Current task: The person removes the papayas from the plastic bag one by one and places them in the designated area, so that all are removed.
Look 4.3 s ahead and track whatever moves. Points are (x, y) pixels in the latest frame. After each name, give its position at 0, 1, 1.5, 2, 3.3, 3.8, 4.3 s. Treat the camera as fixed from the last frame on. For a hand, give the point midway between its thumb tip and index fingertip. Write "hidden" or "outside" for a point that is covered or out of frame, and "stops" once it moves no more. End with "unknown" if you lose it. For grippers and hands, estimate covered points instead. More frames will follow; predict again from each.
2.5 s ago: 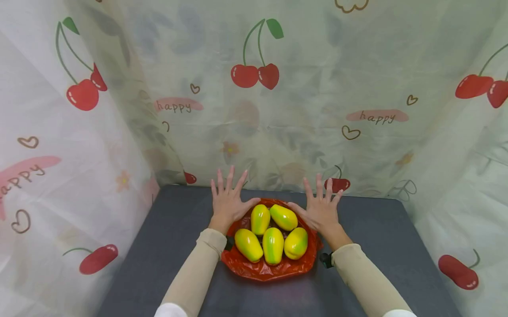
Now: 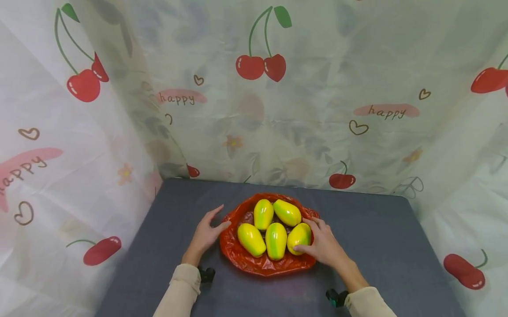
yellow-green papaya: (299, 239) (298, 239) (297, 240) (299, 239) (316, 218) (332, 214) (337, 214)
right hand: (297, 230) (292, 234) (292, 234) (291, 235) (310, 217) (327, 211) (331, 210)

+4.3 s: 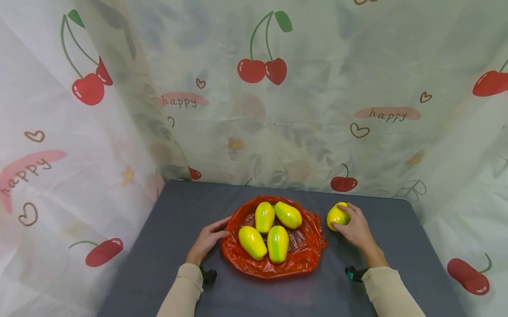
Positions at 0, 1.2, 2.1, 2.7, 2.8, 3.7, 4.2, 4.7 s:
right hand: (332, 212) (335, 212) (331, 202) (316, 202) unknown

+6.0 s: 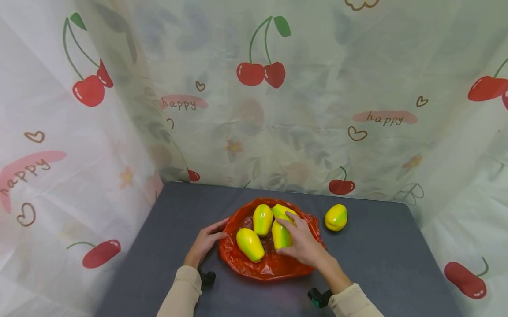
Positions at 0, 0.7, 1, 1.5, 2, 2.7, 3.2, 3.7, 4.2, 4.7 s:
yellow-green papaya: (282, 235) (302, 219) (310, 216) (328, 212) (347, 214) (363, 223) (362, 228) stops
right hand: (276, 232) (295, 218) (304, 214) (321, 209) (340, 209) (357, 218) (356, 223) (353, 223) (354, 222) (344, 215)

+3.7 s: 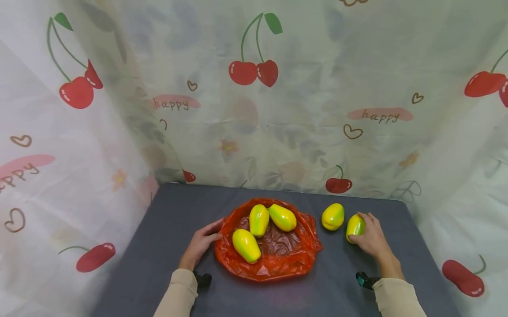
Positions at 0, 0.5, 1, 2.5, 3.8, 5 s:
right hand: (350, 222) (351, 221) (340, 215) (278, 219) (278, 216) (286, 217)

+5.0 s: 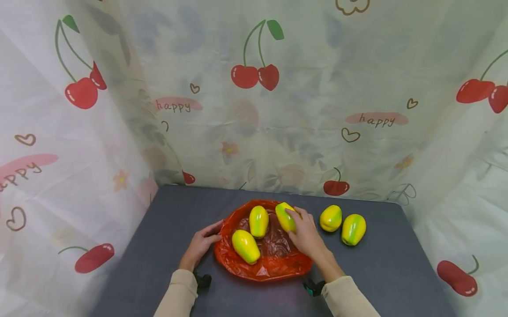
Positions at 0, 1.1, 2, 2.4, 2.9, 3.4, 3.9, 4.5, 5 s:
yellow-green papaya: (287, 217) (317, 214) (351, 208) (368, 211) (379, 220) (380, 227) (377, 231) stops
right hand: (286, 218) (315, 214) (349, 208) (366, 210) (377, 219) (378, 226) (376, 230) (373, 229) (370, 223)

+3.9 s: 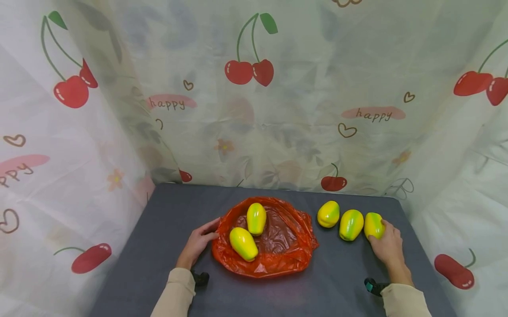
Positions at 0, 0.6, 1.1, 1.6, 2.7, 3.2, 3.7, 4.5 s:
right hand: (373, 225) (371, 224) (367, 219) (340, 211) (281, 213) (263, 212) (256, 211) (248, 215)

